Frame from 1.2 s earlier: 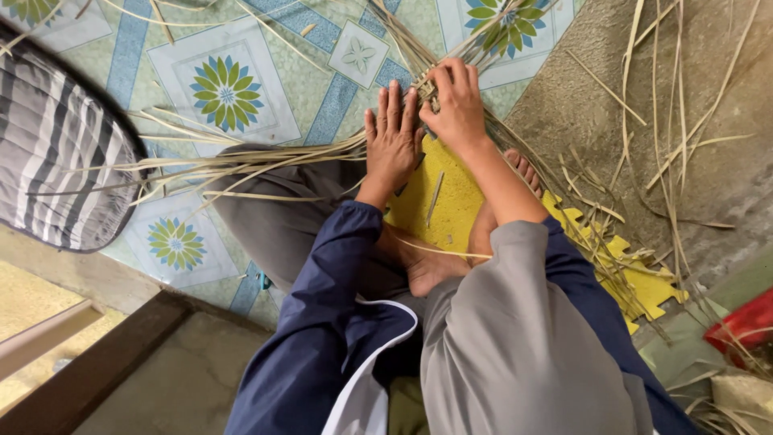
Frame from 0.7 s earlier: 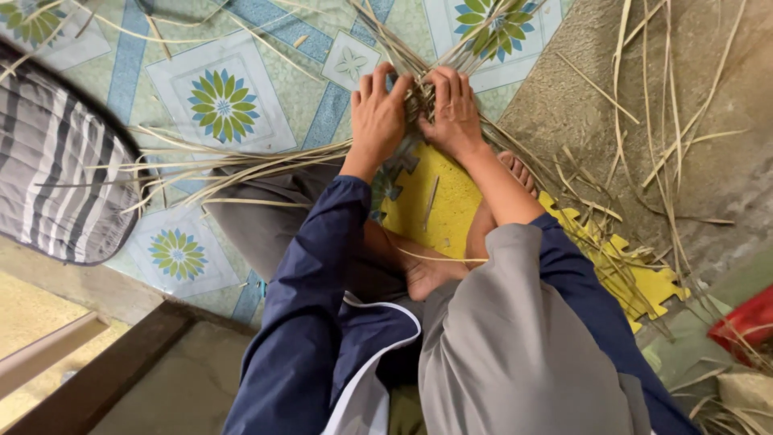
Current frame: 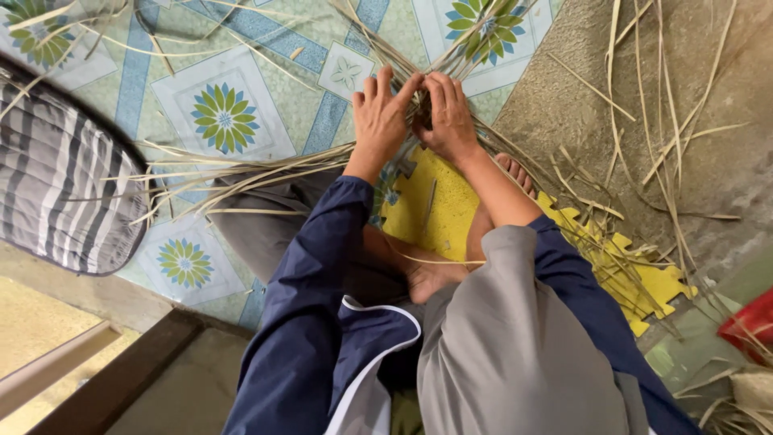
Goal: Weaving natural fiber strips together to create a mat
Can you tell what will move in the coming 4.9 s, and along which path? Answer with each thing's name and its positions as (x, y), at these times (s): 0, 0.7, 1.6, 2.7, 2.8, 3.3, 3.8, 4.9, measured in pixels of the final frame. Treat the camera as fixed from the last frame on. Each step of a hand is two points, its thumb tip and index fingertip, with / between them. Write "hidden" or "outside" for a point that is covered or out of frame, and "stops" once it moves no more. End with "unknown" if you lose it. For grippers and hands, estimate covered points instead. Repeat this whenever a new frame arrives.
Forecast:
left hand: (400, 102)/(416, 69) (408, 115)/(404, 81) (424, 131)/(410, 104) (425, 126)/(412, 96) (427, 119)/(411, 97) (420, 118)/(407, 94) (424, 108)/(408, 93) (431, 124)/(410, 88)
right hand: (414, 114)/(423, 76) (414, 115)/(419, 77) (454, 95)/(439, 85) (435, 90)/(433, 88) (433, 86)/(433, 87) (434, 83)/(434, 87) (432, 83)/(437, 87) (453, 88)/(430, 74)

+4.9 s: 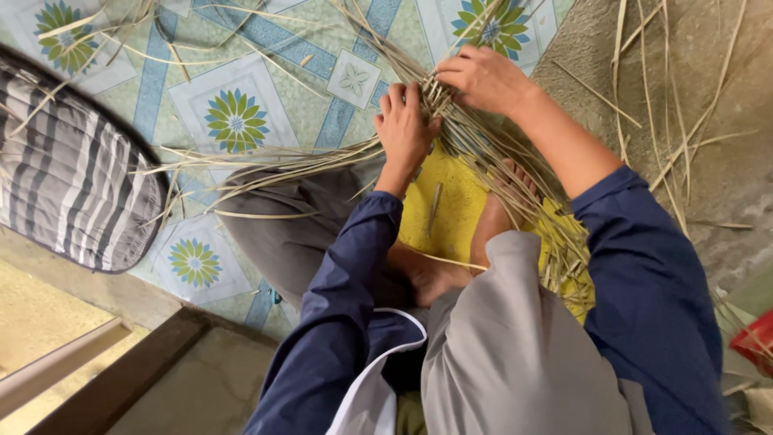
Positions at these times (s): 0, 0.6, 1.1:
left hand: (438, 122)/(417, 86) (439, 118)/(415, 82) (454, 117)/(421, 74)
right hand: (459, 87)/(437, 73) (463, 108)/(465, 92) (464, 114)/(465, 96)

